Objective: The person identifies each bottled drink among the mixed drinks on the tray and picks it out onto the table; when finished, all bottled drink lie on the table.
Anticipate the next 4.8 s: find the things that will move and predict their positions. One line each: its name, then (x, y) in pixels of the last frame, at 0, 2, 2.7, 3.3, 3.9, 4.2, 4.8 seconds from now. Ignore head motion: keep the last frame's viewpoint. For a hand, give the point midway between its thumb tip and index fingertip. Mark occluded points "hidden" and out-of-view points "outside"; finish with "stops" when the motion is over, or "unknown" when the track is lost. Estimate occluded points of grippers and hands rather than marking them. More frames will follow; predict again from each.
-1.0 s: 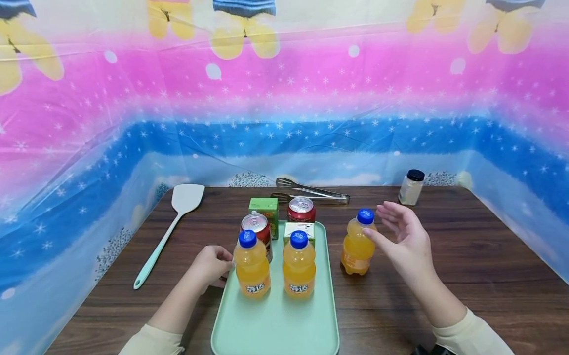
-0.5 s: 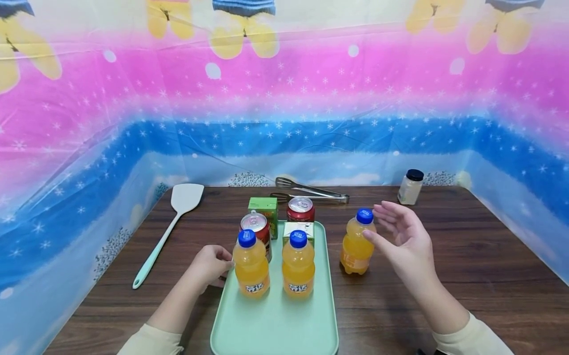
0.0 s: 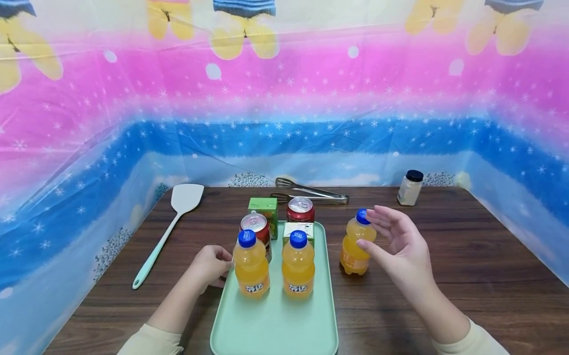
right hand: (359, 223) (326, 250) (325, 249) (324, 250) (321, 248) (319, 246) (312, 246)

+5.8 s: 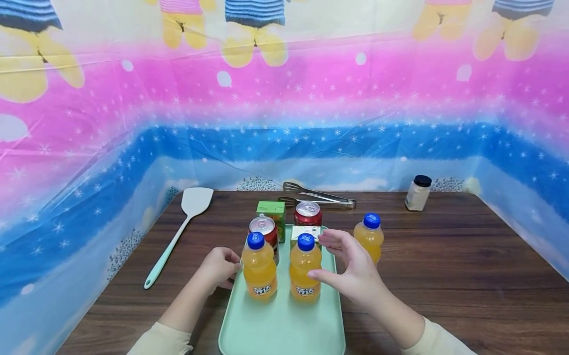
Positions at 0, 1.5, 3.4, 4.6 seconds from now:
right hand: (309, 248) (299, 249) (295, 254) (296, 253)

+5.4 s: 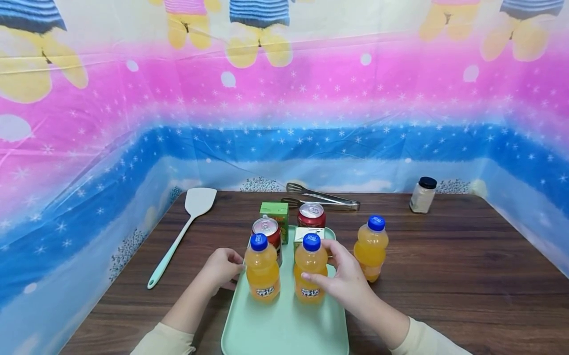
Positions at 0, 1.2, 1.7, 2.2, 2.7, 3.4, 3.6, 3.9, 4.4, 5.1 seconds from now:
orange soda bottle with blue cap: (310, 270) (311, 270) (311, 271) (313, 272) (316, 273) (319, 273) (320, 273) (320, 274) (322, 275) (326, 276)
right hand: (302, 254) (302, 254) (302, 255) (304, 256) (307, 257) (310, 257) (311, 257) (311, 257) (313, 257) (316, 259)

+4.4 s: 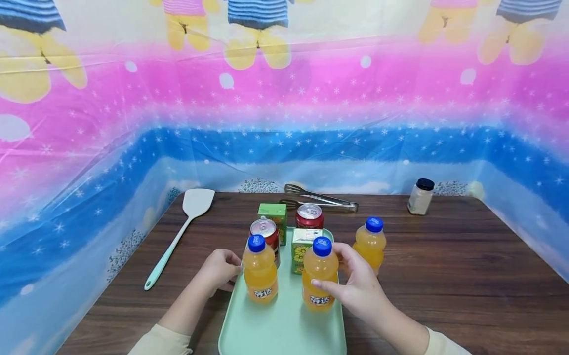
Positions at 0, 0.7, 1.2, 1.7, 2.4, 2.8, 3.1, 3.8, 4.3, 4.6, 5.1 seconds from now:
orange soda bottle with blue cap: (320, 276) (324, 277) (326, 277) (329, 277) (332, 278) (334, 278) (335, 280) (341, 281) (345, 281) (347, 281) (350, 281)
right hand: (311, 258) (314, 260) (317, 260) (319, 260) (323, 261) (325, 261) (326, 262) (331, 262) (335, 262) (337, 263) (340, 263)

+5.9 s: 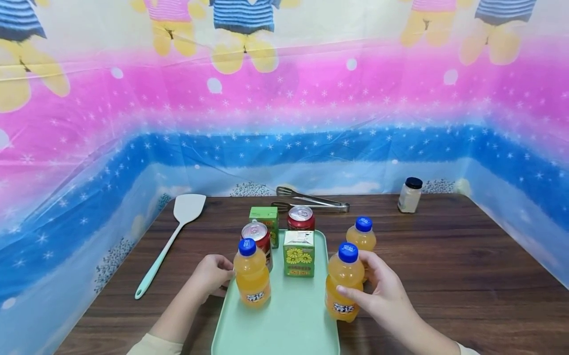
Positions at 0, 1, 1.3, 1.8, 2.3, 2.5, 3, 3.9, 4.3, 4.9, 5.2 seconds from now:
orange soda bottle with blue cap: (344, 283) (353, 282) (354, 282) (358, 281) (363, 280) (366, 280) (370, 279) (378, 276) (378, 274) (382, 272) (383, 271)
right hand: (334, 264) (343, 263) (344, 263) (348, 261) (353, 260) (355, 260) (359, 259) (366, 255) (368, 254) (370, 253) (371, 252)

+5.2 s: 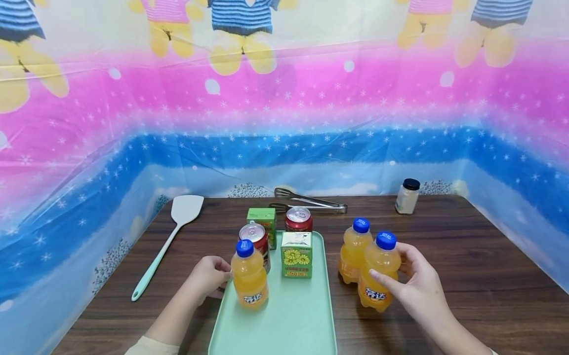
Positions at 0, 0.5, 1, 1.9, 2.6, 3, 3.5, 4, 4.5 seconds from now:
orange soda bottle with blue cap: (380, 272) (381, 271) (384, 269) (388, 266) (392, 263) (396, 260) (397, 258) (401, 255) (401, 255)
right hand: (368, 253) (370, 251) (373, 249) (377, 246) (381, 244) (385, 240) (388, 238) (392, 235) (392, 236)

